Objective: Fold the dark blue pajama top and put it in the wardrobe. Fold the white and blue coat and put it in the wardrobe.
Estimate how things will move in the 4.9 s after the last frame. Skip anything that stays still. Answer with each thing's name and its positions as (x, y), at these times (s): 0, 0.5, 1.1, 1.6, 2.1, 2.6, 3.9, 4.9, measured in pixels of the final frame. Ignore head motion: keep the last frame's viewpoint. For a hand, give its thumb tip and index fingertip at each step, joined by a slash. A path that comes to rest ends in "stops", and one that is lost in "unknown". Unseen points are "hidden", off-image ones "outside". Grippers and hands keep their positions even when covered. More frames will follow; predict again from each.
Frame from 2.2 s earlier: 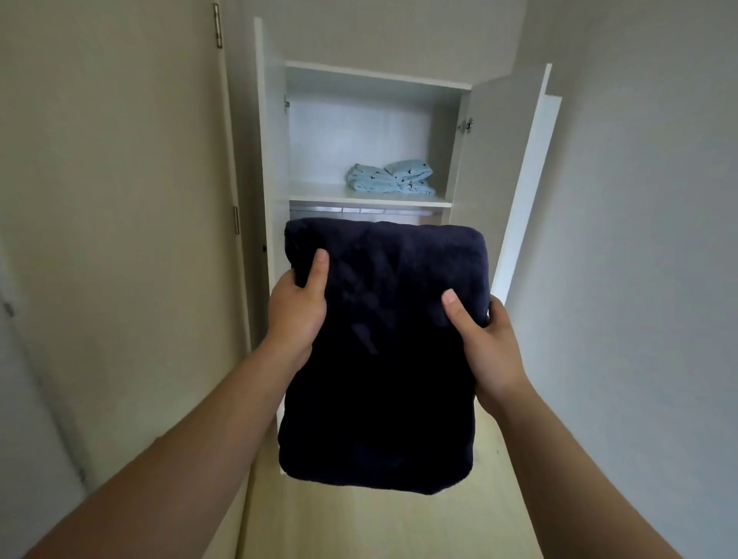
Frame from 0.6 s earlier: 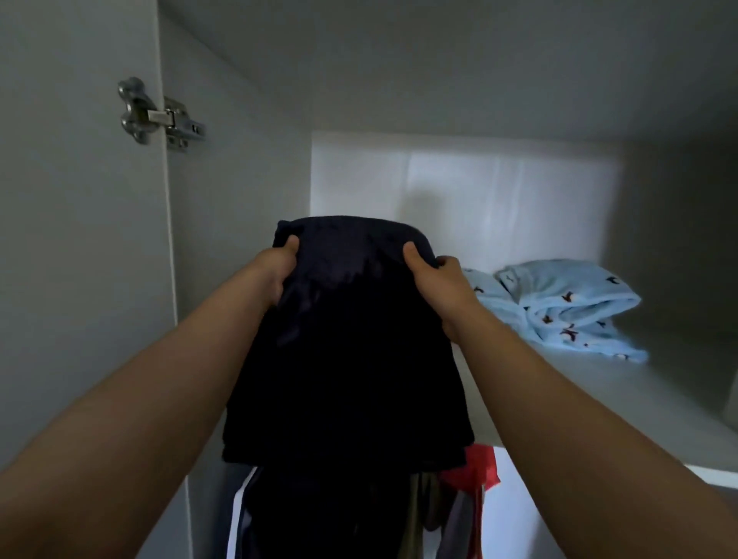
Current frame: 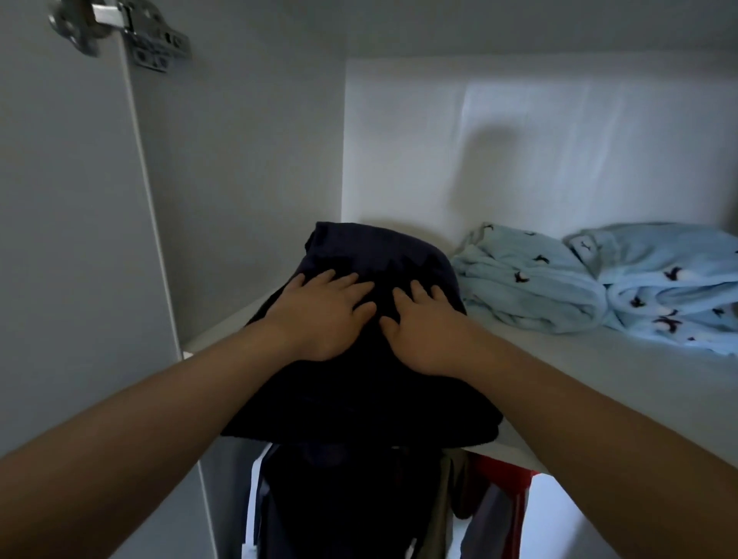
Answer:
dark blue pajama top: (371, 334) (357, 294) (362, 261) (364, 253) (361, 252) (362, 245) hidden hidden
left hand: (374, 302)/(372, 277) (341, 279)/(336, 260) (346, 256)/(345, 242) (352, 252)/(351, 239) (338, 260)/(328, 247) (394, 279)/(388, 270) unknown
right hand: (382, 316)/(397, 285) (360, 312)/(377, 299) (357, 275)/(374, 265) (364, 269)/(378, 261) (379, 263)/(388, 273) (433, 266)/(438, 277) unknown

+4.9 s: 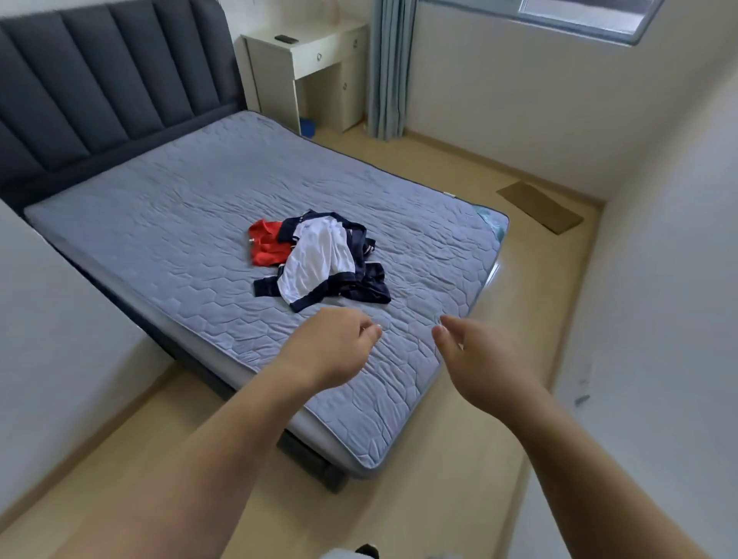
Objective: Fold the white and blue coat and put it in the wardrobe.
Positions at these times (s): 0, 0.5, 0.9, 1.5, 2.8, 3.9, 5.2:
white and blue coat: (316, 258) (316, 258) (316, 258) (318, 256) (391, 198) (374, 165) (306, 158)
left hand: (378, 326)/(365, 343) (412, 237)/(403, 254) (393, 237)/(391, 247) (362, 275)/(362, 273) (411, 115)/(416, 109) (350, 7)/(345, 11) (247, 56)/(241, 59)
right hand: (436, 324)/(440, 317) (467, 216)/(470, 229) (434, 205)/(432, 215) (400, 252)/(399, 257) (433, 179)/(433, 179) (443, 25)/(441, 25) (363, 46)/(350, 49)

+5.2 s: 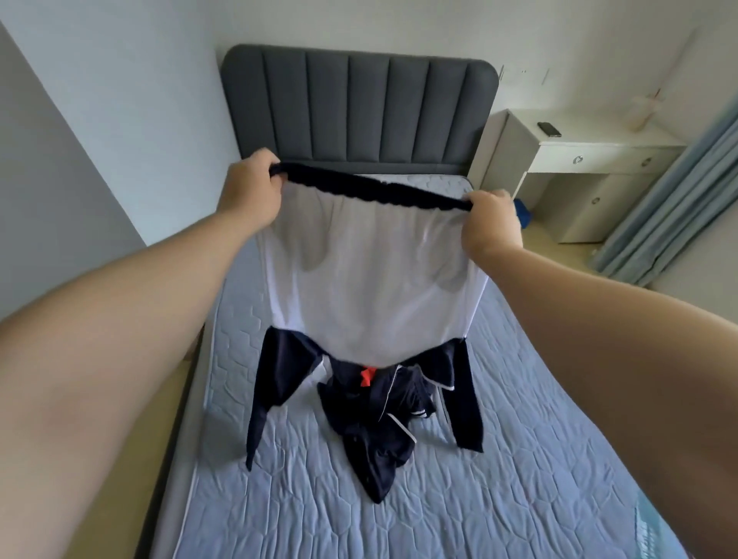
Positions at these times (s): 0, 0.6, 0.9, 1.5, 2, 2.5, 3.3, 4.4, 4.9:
white and blue coat: (369, 288) (332, 402) (322, 494) (308, 551) (314, 546) (324, 522) (360, 502) (380, 502) (337, 506)
left hand: (276, 173)/(275, 172) (232, 443)/(239, 437) outside outside outside outside (383, 454)/(381, 457) (425, 446)/(442, 439) outside
right hand: (485, 220)/(468, 212) (413, 427)/(401, 416) outside outside outside outside (429, 442)/(422, 440) (430, 502)/(421, 485) (378, 558)/outside

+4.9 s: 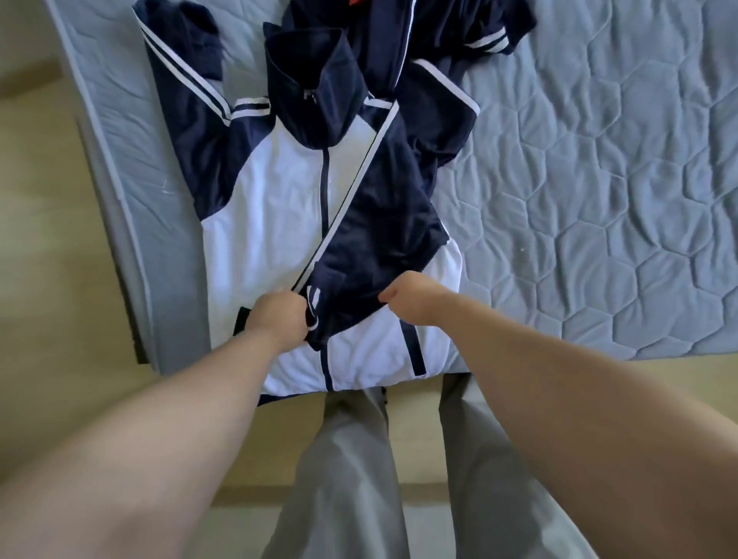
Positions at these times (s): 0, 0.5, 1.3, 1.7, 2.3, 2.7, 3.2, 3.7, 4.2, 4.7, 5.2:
white and blue coat: (326, 236) (324, 238) (325, 241) (326, 245) (325, 247) (334, 247) (351, 250) (330, 244) (326, 252) (325, 261) (329, 272)
left hand: (291, 320)/(295, 328) (323, 334)/(316, 342) (291, 344)/(292, 323) (289, 347)/(284, 359) (312, 310)/(317, 308) (353, 206)/(347, 218) (371, 155)/(365, 171) (337, 297)/(334, 309) (319, 360)/(316, 355) (296, 357)/(298, 343) (222, 208)/(204, 207)
right hand: (400, 300)/(390, 303) (427, 262)/(426, 261) (438, 249)/(434, 235) (437, 256)/(431, 237) (440, 242)/(436, 231) (446, 242)/(443, 232) (430, 241)/(434, 236) (419, 256)/(437, 238) (414, 288)/(431, 249) (385, 330)/(379, 312) (306, 236)/(296, 226)

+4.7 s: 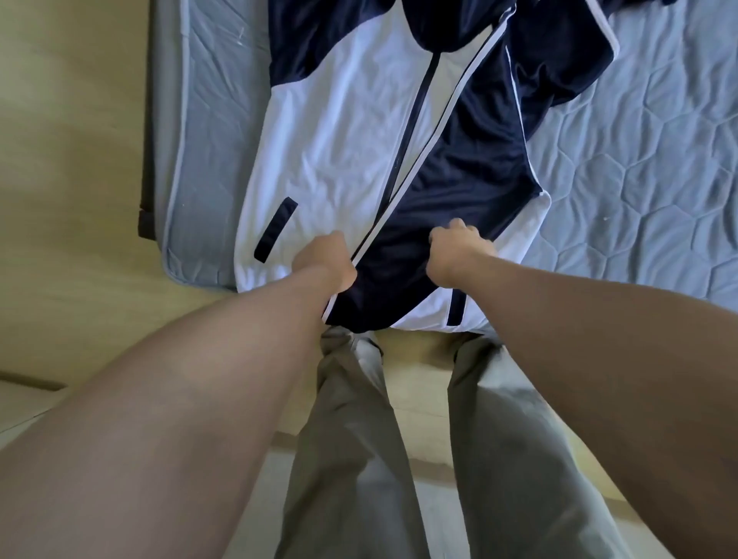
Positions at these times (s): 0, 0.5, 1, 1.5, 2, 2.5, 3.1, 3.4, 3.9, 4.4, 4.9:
white and blue coat: (398, 173) (395, 188) (390, 155) (341, 115) (379, 164) (392, 170) (396, 172) (396, 174) (395, 169) (398, 168) (394, 132)
left hand: (336, 265)/(339, 253) (303, 79)/(282, 73) (287, 8)/(299, 11) outside (301, 161)/(334, 151) (306, 194)/(263, 188) (304, 196)/(288, 193) (284, 209)/(284, 195) (311, 104)/(291, 89) outside/(376, 7) outside
right hand: (445, 260)/(438, 243) (386, 139)/(376, 127) (355, 94)/(353, 65) (324, 113)/(336, 83) (397, 76)/(376, 103) (378, 241)/(379, 233) (358, 332)/(359, 332) (360, 267)/(376, 271) (458, 143)/(470, 135) (487, 27)/(502, 36) outside

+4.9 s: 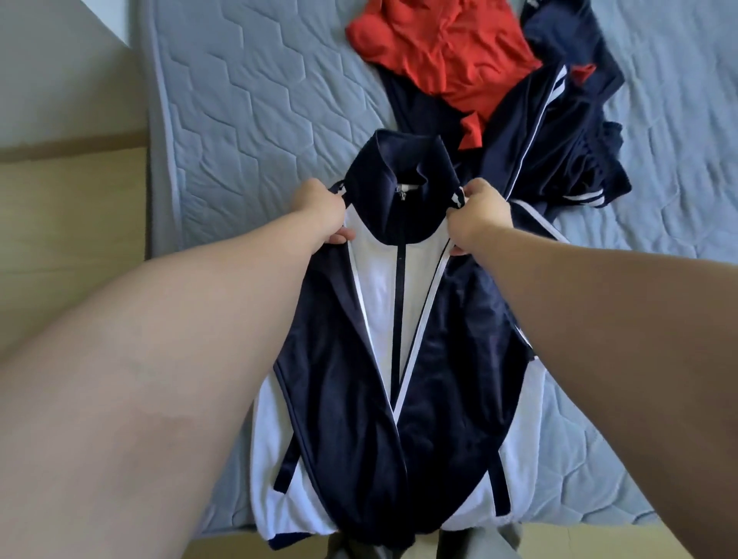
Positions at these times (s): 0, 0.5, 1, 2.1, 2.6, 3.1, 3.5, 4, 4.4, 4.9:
white and blue coat: (398, 352) (366, 253) (377, 320) (387, 330) (382, 327) (386, 330) (436, 352) (372, 365) (363, 364) (368, 353)
left hand: (328, 199)/(333, 203) (268, 121)/(278, 113) (330, 393)/(336, 375) (312, 279)/(305, 244) (463, 392)/(427, 374) (476, 396)/(427, 357) (520, 430)/(530, 412) (356, 473)/(345, 458) (314, 369)/(313, 374) (291, 286)/(291, 296)
right hand: (456, 208)/(454, 199) (405, 106)/(401, 95) (436, 397)/(419, 380) (471, 271)/(480, 237) (477, 272)/(494, 284) (492, 265)/(500, 275) (542, 247)/(544, 252) (295, 335)/(315, 290) (394, 347)/(428, 322) (389, 264)/(403, 267)

